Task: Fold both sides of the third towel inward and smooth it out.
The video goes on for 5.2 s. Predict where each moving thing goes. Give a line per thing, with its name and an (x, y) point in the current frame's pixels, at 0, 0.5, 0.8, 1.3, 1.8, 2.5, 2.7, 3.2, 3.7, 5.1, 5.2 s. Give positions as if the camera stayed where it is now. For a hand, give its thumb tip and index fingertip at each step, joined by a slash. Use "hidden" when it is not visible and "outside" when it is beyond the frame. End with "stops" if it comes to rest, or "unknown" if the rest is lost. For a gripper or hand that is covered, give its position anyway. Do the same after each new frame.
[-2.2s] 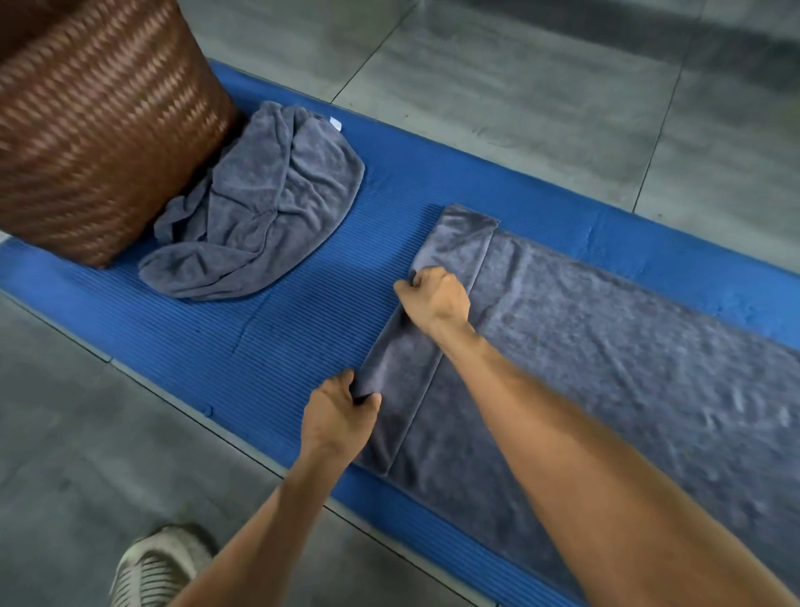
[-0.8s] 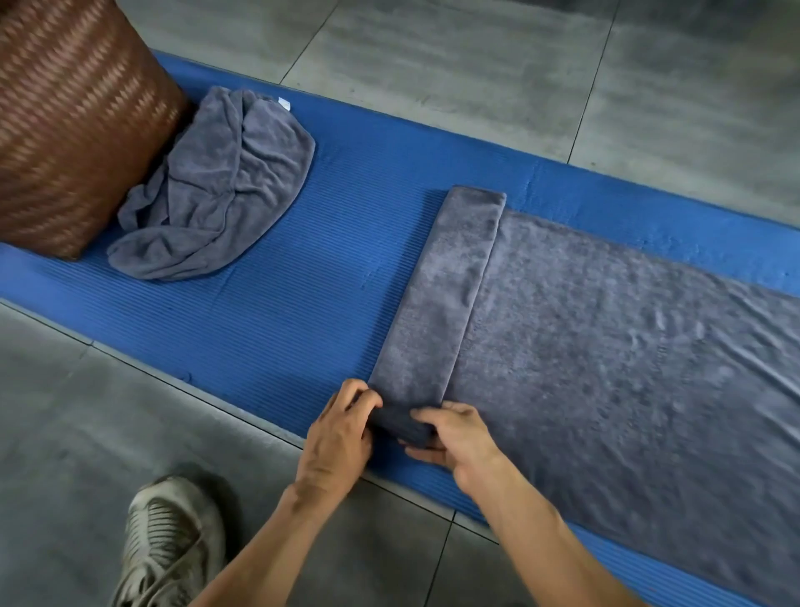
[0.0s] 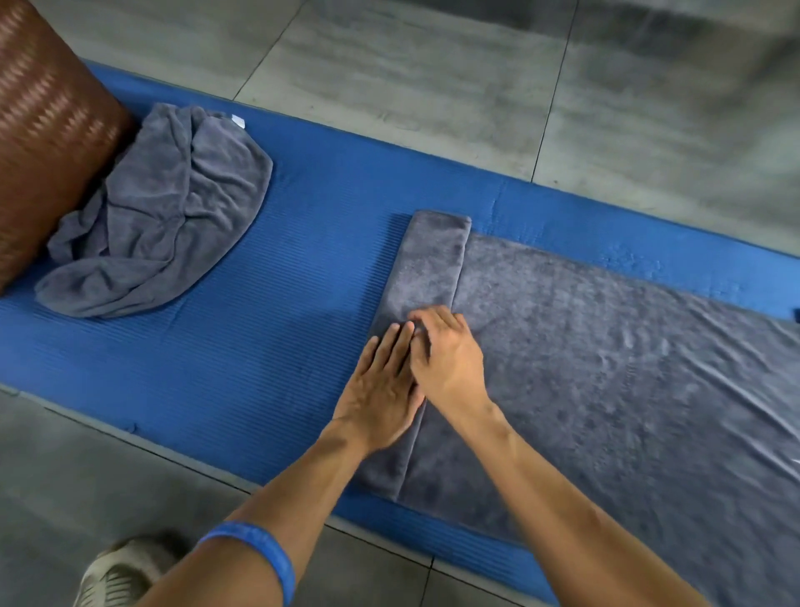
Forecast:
gray towel with white logo: (600, 394) (573, 376) (563, 368) (584, 394) (608, 412) (653, 434) (674, 443) (693, 450) (683, 449) (549, 394) (550, 391)
left hand: (419, 383)/(409, 339) (420, 388)/(411, 340) (420, 391)/(418, 343) (423, 398)/(418, 359) (377, 415)/(365, 382) (437, 419)/(425, 397) (469, 457)/(469, 420) (464, 449)/(448, 412) (453, 444)/(434, 417) (351, 425)/(336, 384) (360, 432)/(347, 391)
right hand: (416, 332)/(406, 319) (400, 251)/(412, 218) (397, 242)/(413, 211) (409, 320)/(406, 290) (399, 360)/(394, 354) (426, 332)/(441, 346) (475, 351)/(496, 371) (502, 429)/(507, 430) (534, 333)/(549, 319) (408, 242)/(407, 219) (421, 251)/(420, 229)

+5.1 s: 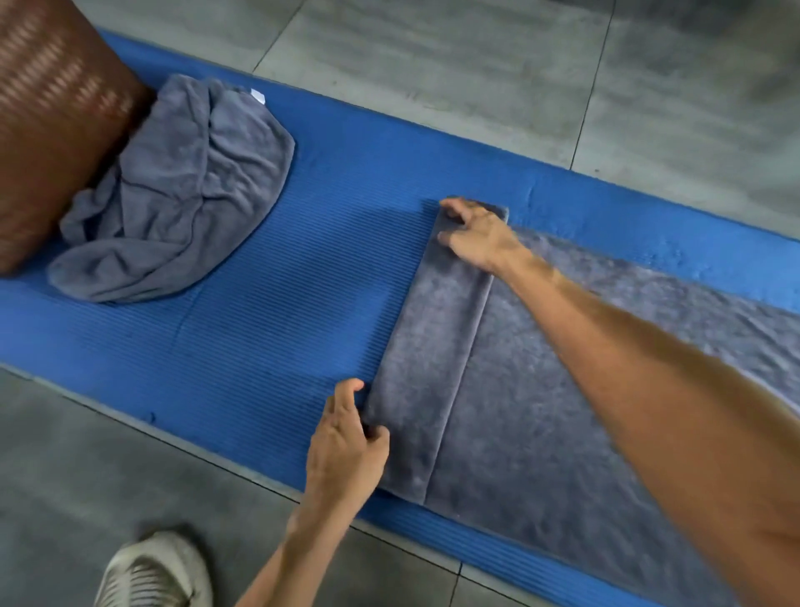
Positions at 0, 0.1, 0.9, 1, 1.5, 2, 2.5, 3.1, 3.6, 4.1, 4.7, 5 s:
gray towel with white logo: (594, 400) (595, 398) (601, 394) (605, 399) (640, 413) (718, 446) (726, 451) (727, 456) (713, 440) (689, 425) (679, 423) (673, 427)
left hand: (378, 424)/(363, 381) (388, 431)/(374, 388) (397, 414)/(378, 415) (398, 414)/(379, 413) (409, 426)/(402, 415) (493, 530)/(518, 470) (447, 526)/(478, 501) (474, 452)/(485, 441) (502, 422)/(507, 396) (502, 427)/(501, 387) (457, 394)/(439, 392) (456, 417)/(431, 404)
right hand: (440, 231)/(439, 206) (455, 241)/(453, 217) (418, 253)/(434, 258) (425, 250)/(436, 255) (467, 239)/(480, 259) (568, 296)/(557, 297) (520, 465)/(520, 473) (516, 484)/(514, 468) (521, 345)/(522, 315) (493, 268)/(535, 225) (491, 257)/(504, 268) (469, 289)/(484, 296)

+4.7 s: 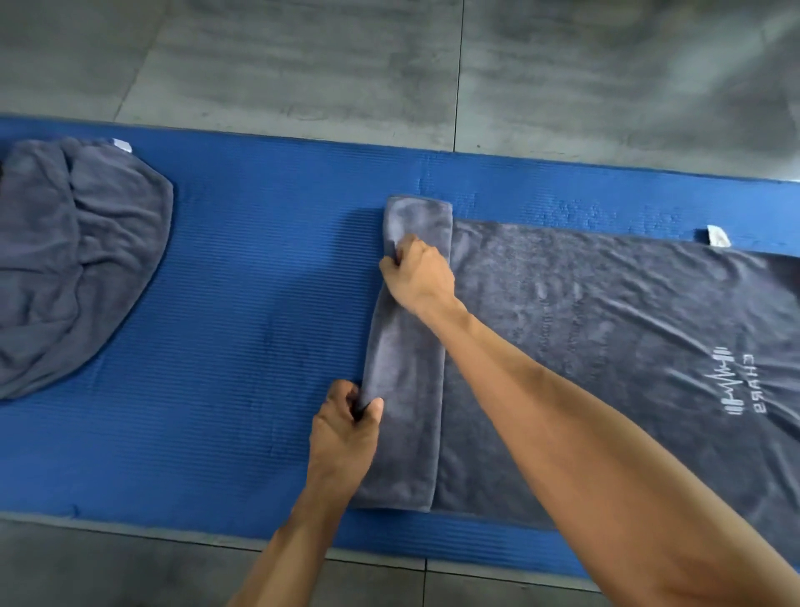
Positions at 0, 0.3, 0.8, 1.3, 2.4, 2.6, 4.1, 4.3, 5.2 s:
gray towel with white logo: (581, 369) (578, 374) (622, 389) (662, 397) (640, 398) (600, 416) (555, 395) (547, 391) (535, 395)
left hand: (381, 398)/(364, 401) (386, 420)/(361, 413) (425, 449)/(416, 420) (480, 462)/(465, 421) (435, 458)/(430, 425) (376, 445)/(371, 406) (397, 333)/(409, 305) (389, 343)/(390, 303) (430, 434)/(436, 399)
right hand: (386, 256)/(404, 263) (372, 292)/(391, 295) (444, 281)/(461, 298) (530, 381)/(524, 390) (521, 441)/(536, 451) (460, 428)/(460, 414) (540, 229)/(538, 227) (519, 240)/(521, 211) (690, 394)/(694, 373)

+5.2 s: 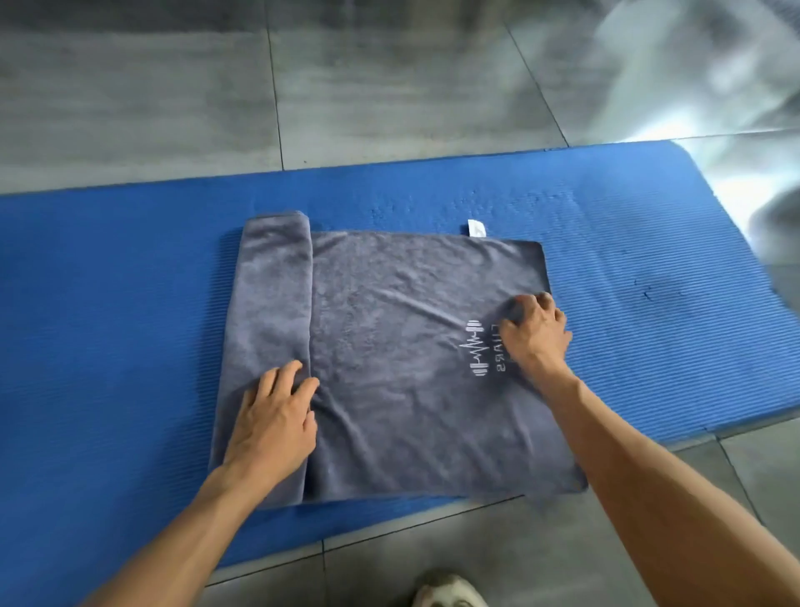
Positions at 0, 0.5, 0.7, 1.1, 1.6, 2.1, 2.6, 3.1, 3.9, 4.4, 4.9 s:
gray towel with white logo: (394, 363) (402, 360) (407, 347) (405, 349) (411, 355) (409, 355) (416, 353) (438, 353) (455, 352) stops
left hand: (306, 426)/(307, 394) (344, 418)/(359, 371) (367, 399)/(377, 352) (397, 447)/(413, 411) (320, 409)/(321, 388) (259, 422)/(229, 393) (270, 398)/(258, 392) (331, 402)/(325, 385) (354, 441)/(332, 392) (356, 438)/(358, 381) (360, 400)/(365, 363)
right hand: (509, 325)/(512, 308) (518, 291)/(524, 277) (532, 277)/(540, 251) (487, 386)/(494, 350) (469, 418)/(479, 375) (295, 513)/(289, 483) (282, 406)/(279, 391) (324, 374)/(318, 382) (390, 447)/(390, 449) (372, 351)/(379, 332) (373, 345)/(366, 317)

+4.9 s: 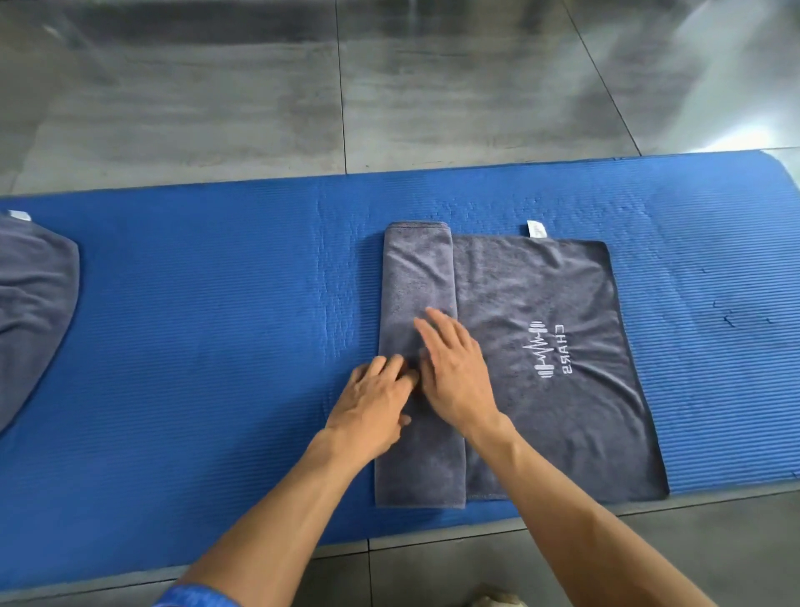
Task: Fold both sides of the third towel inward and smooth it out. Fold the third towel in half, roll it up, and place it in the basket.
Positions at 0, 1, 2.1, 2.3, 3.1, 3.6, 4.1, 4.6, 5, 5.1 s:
gray towel with white logo: (510, 360) (505, 358) (519, 366) (530, 364) (558, 369) (427, 360) (411, 364) (417, 354) (390, 327) (387, 326)
left hand: (411, 405)/(419, 368) (411, 413)/(427, 340) (396, 407)/(421, 399) (403, 397)/(427, 391) (497, 429)/(484, 420) (314, 337)/(314, 320) (347, 438)/(337, 393) (353, 465)/(349, 461) (269, 352)/(273, 351) (268, 347)/(272, 345)
right hand: (428, 351)/(422, 322) (403, 265)/(414, 231) (404, 379)/(427, 399) (446, 380)/(458, 403) (536, 420)/(543, 419) (364, 439)/(367, 420) (502, 381)/(501, 354) (552, 336)/(553, 332) (507, 252)/(497, 241) (493, 250)/(489, 237)

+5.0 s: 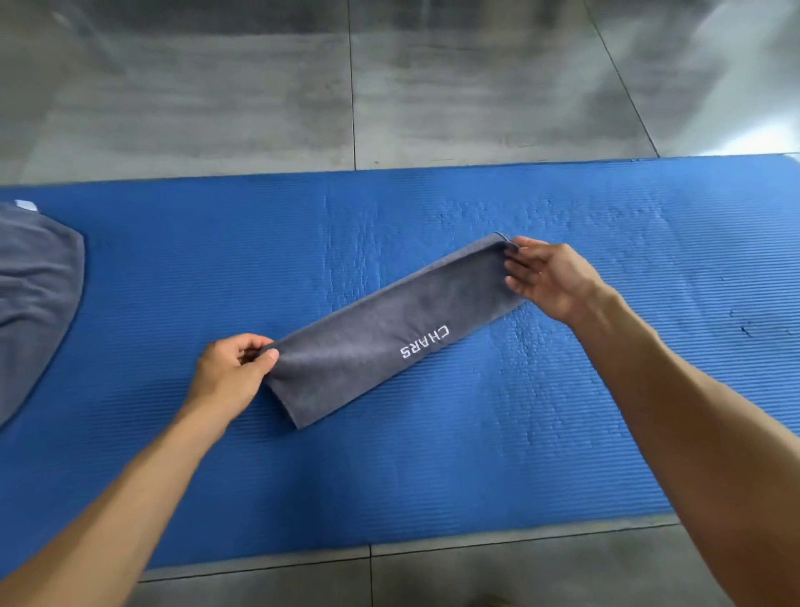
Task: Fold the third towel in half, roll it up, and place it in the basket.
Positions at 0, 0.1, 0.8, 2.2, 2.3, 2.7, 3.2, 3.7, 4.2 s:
gray towel with white logo: (398, 329) (395, 328) (398, 335) (410, 386) (411, 393) (413, 397) (414, 375) stops
left hand: (274, 351)/(278, 350) (273, 346)/(277, 344) (302, 361)/(299, 358) (360, 464)/(378, 451) (338, 456)/(372, 422) (401, 489)/(395, 461) (386, 376)/(383, 404) (389, 377)/(378, 374) (351, 398)/(400, 372)
right hand: (520, 256)/(510, 243) (506, 253)/(502, 239) (503, 266)/(523, 261) (413, 503)/(394, 449) (418, 497)/(401, 454) (419, 486)/(420, 465) (445, 368)/(457, 414) (447, 368)/(458, 398) (452, 389)/(446, 374)

